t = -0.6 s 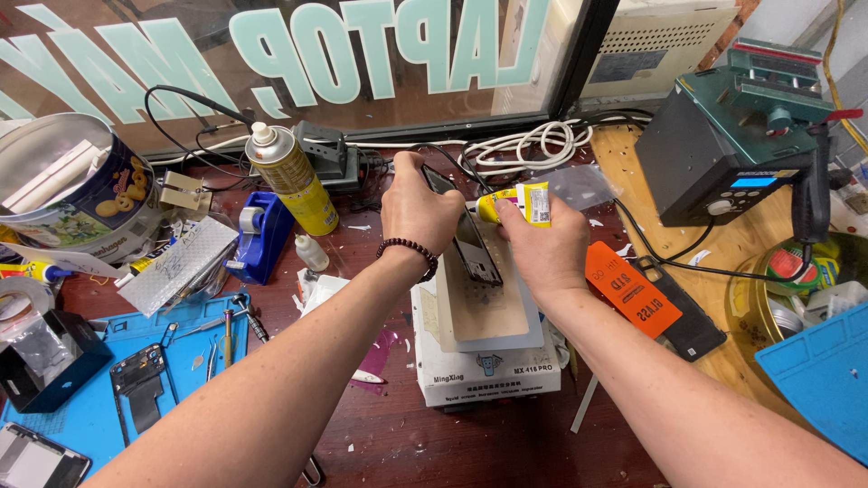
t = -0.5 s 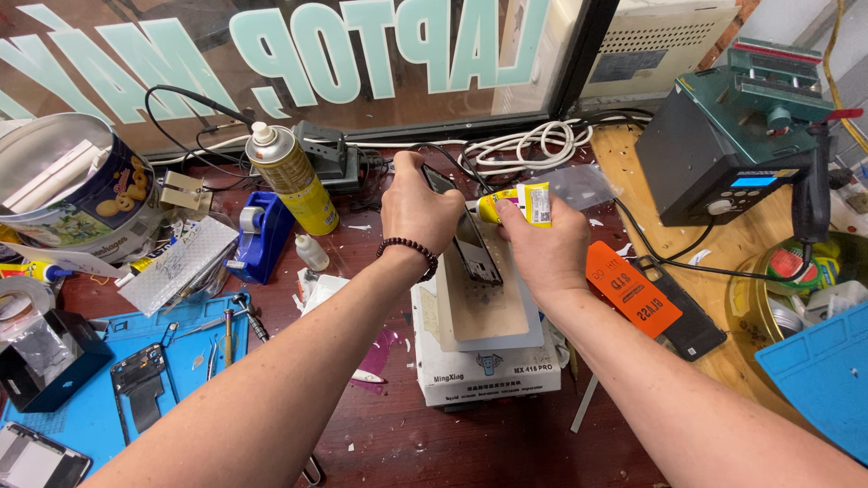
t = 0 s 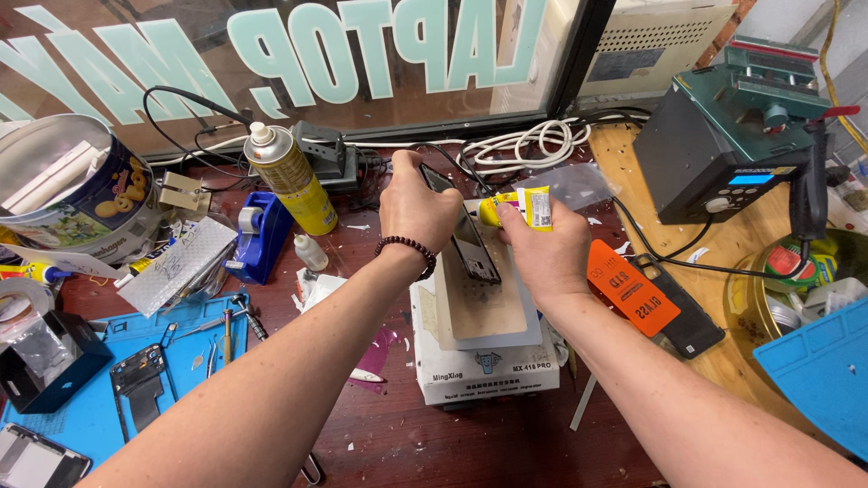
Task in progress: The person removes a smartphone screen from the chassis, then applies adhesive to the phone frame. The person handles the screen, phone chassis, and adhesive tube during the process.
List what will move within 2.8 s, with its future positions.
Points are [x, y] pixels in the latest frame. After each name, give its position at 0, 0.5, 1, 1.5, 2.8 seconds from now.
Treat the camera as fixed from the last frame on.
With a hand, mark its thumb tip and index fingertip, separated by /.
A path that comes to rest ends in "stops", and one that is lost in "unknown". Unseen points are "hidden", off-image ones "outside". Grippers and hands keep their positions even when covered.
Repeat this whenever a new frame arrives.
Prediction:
yellow adhesive tube: [518, 207] [522, 214] [526, 219] [527, 222] [536, 241]
right hand: [503, 208]/[506, 207] [506, 212]/[508, 210] [508, 217]/[511, 215] [511, 222]/[514, 220] [520, 238]/[521, 233]

